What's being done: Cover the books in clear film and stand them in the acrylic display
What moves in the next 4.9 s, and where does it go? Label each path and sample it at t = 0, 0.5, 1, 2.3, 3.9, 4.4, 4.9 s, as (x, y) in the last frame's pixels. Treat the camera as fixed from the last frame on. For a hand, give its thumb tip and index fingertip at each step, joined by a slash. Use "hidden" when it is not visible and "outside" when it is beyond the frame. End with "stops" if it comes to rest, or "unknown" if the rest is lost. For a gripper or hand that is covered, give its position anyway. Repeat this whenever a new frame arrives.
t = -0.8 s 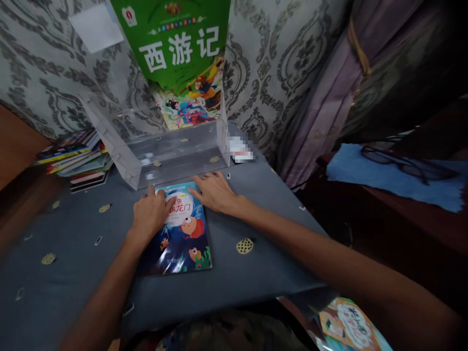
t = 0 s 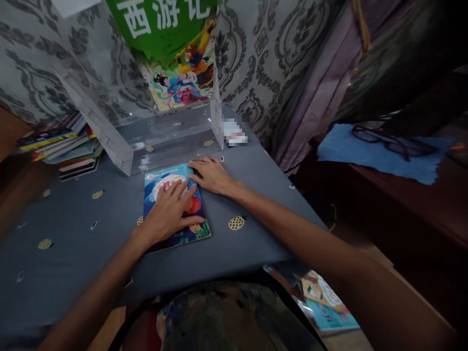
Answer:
blue carp storybook: (174, 205) (174, 202) (174, 205) (173, 209) (172, 198) (173, 186) (176, 186)
left hand: (203, 216)/(197, 188) (210, 234)/(201, 197) (208, 234)/(199, 200) (161, 194)/(155, 182) (148, 188)/(150, 186) unknown
right hand: (189, 175)/(187, 168) (188, 180)/(187, 168) (188, 179)/(186, 170) (183, 206)/(184, 189) (184, 193)/(194, 174) (196, 181)/(188, 172) (211, 188)/(205, 190)

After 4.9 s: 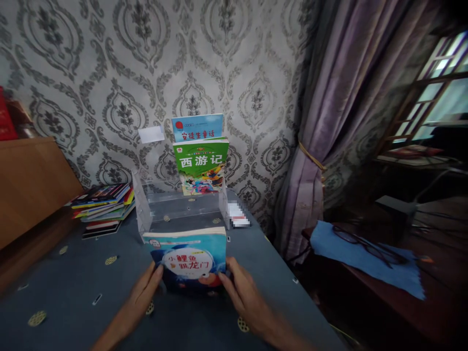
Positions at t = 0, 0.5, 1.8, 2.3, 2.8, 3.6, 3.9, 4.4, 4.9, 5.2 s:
blue carp storybook: (189, 263) (195, 255) (200, 204) (199, 189) (201, 148) (202, 161) (201, 159) (199, 163) (201, 165) (200, 167)
left hand: (158, 267)/(157, 264) (177, 251)/(176, 256) (185, 198)/(186, 200) (182, 182)/(185, 188) (177, 147)/(179, 145) unknown
right hand: (220, 271)/(215, 272) (222, 257)/(218, 259) (221, 205)/(221, 207) (220, 189)/(219, 190) (222, 154)/(222, 156) (222, 165)/(222, 166) (221, 163)/(221, 164) (219, 163)/(218, 164) (221, 167)/(220, 165) (223, 171)/(221, 167)

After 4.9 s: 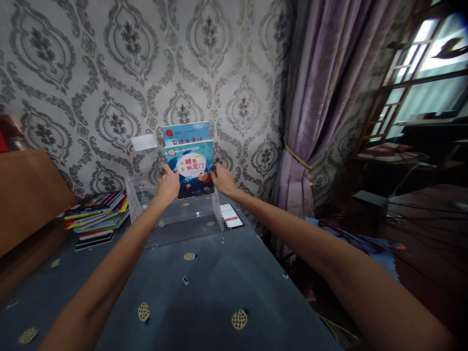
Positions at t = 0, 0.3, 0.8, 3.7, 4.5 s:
left hand: (177, 172)/(170, 169) (175, 173)/(169, 170) (176, 176)/(173, 179) (299, 345)/outside (140, 214)/(153, 225)
right hand: (211, 171)/(211, 170) (213, 175)/(211, 172) (213, 171)/(209, 171) (114, 335)/(130, 323) (123, 317)/(123, 320)

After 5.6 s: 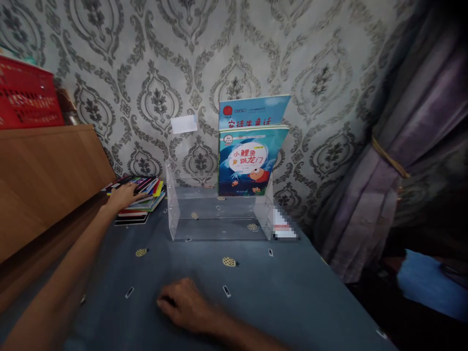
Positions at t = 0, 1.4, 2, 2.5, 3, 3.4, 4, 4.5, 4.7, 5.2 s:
black book with pink trim: (133, 186) (126, 200) (128, 228) (132, 251) (129, 254) (130, 265) (141, 287) (175, 297) (191, 294) (213, 290)
left hand: (144, 192)/(137, 190) (135, 217)/(137, 199) (132, 243)/(137, 223) (131, 272)/(142, 250) (133, 238)/(130, 231) (134, 254)/(137, 243) (150, 269)/(151, 252) (179, 276)/(183, 256) (193, 273)/(195, 255) (200, 262)/(206, 253)
right hand: (159, 306)/(157, 307) (160, 306)/(157, 307) (158, 305)/(159, 310) (158, 306)/(157, 311) (157, 307)/(156, 307) (167, 293)/(165, 301) (198, 277)/(197, 287) (215, 278)/(213, 285) (222, 273)/(218, 274) (239, 258)/(229, 249)

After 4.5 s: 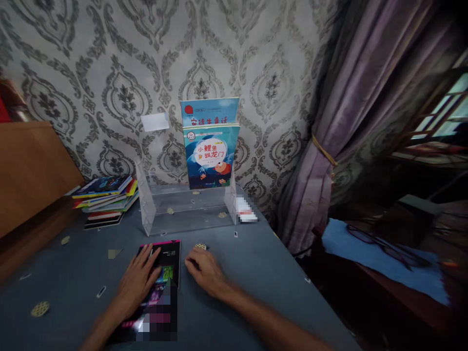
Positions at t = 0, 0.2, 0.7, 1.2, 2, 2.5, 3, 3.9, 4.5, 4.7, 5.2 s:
black book with pink trim: (151, 286) (167, 280) (186, 272) (183, 279) (186, 286) (184, 283) (183, 284) (185, 274) stops
left hand: (155, 266)/(159, 249) (168, 262)/(171, 246) (174, 250)/(181, 242) (181, 251)/(188, 243) (189, 259)/(194, 250) (189, 259)/(193, 250) (215, 277)/(205, 257) (212, 275)/(207, 263) (212, 273)/(209, 266) stops
right hand: (187, 261)/(185, 267) (194, 256)/(190, 258) (209, 241)/(201, 236) (210, 239)/(205, 236) (193, 243)/(181, 238) (213, 245)/(198, 246) (233, 253)/(216, 251) (232, 257)/(217, 253) (232, 258)/(215, 252) (231, 258)/(215, 253) (227, 263)/(216, 258)

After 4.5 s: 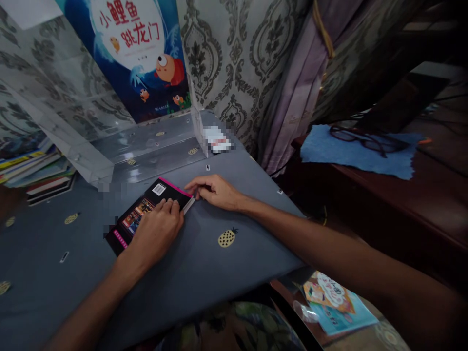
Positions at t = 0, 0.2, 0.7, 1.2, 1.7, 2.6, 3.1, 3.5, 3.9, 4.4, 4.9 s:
left hand: (181, 211)/(179, 205) (180, 211)/(178, 207) (177, 211)/(178, 208) (167, 212)/(183, 193) (173, 204)/(177, 190) (179, 208)/(176, 214) stops
right hand: (201, 192)/(182, 190) (201, 192)/(182, 192) (197, 198)/(184, 196) (191, 200)/(178, 186) (189, 196)/(180, 189) (188, 199)/(178, 196) (191, 195)/(180, 188) (189, 194)/(182, 188) (190, 193)/(182, 187) (192, 189)/(183, 185) (195, 188)/(184, 185)

